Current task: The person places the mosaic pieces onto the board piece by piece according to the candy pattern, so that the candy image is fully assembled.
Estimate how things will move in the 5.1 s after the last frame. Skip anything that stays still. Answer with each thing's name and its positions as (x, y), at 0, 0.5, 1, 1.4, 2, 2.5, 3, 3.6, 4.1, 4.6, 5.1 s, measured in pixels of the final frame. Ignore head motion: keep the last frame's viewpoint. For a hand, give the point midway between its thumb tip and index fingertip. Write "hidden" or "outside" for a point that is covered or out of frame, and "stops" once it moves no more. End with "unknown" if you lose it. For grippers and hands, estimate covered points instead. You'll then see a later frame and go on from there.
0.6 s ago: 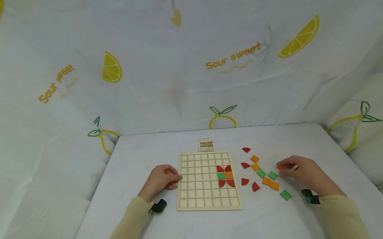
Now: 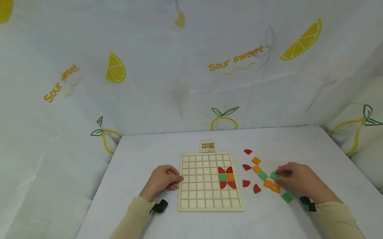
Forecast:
green square tile: (275, 176) (268, 171) (236, 169) (223, 172) (215, 177) stops
green square tile: (287, 197) (287, 197) (287, 197) (287, 197) (287, 197) (287, 197) (287, 197) (287, 197) (286, 195) (280, 190) (253, 174)
right hand: (281, 177) (275, 174) (242, 171) (230, 175) (222, 179) (221, 179) (240, 180) (290, 199) (292, 201) (287, 193) (258, 178)

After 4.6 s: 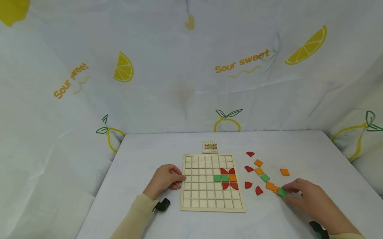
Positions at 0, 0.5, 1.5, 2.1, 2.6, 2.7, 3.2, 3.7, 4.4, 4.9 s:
green square tile: (282, 193) (255, 176) (226, 171) (212, 176) (210, 177) stops
right hand: (288, 196) (260, 180) (231, 175) (218, 178) (216, 180) (216, 180) (215, 180) (240, 168) (293, 172) (293, 172)

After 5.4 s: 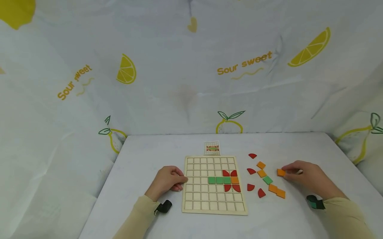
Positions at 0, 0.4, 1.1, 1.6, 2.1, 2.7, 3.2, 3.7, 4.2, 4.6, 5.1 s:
orange square tile: (281, 173) (253, 165) (223, 168) (221, 170) (219, 173) stops
right hand: (289, 174) (260, 167) (230, 170) (227, 173) (226, 174) (224, 175) (242, 166) (267, 165) stops

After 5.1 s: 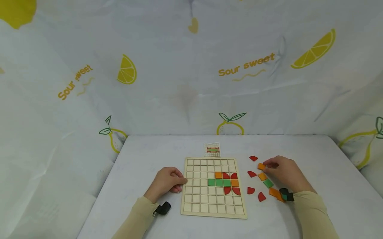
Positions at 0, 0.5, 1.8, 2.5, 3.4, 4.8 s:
orange square tile: (262, 167) (250, 166) (211, 175) stops
orange square tile: (274, 193) (274, 193) (274, 193) (274, 193) (273, 191) (258, 187)
right hand: (269, 170) (257, 170) (217, 177) (216, 177) (277, 193) (264, 191)

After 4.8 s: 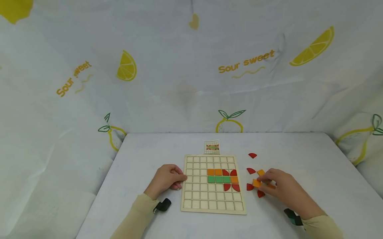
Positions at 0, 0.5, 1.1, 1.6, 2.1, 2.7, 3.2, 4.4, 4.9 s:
orange square tile: (257, 183) (228, 179) (221, 185) stops
orange square tile: (273, 189) (273, 189) (273, 189) (273, 189) (273, 189) (272, 188) (271, 188) (271, 189) (259, 183)
right hand: (262, 187) (235, 182) (227, 189) (226, 188) (225, 190) (236, 187) (278, 192) (279, 192) (267, 186)

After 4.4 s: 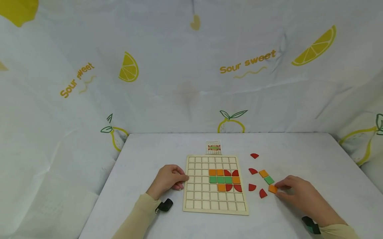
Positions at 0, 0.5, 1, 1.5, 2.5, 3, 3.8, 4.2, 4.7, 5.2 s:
orange square tile: (273, 189) (261, 183) (237, 177) (224, 180) (214, 187) stops
right hand: (281, 192) (268, 187) (245, 181) (232, 183) (222, 188) (221, 190) (222, 189) (246, 182) (279, 183) (276, 184)

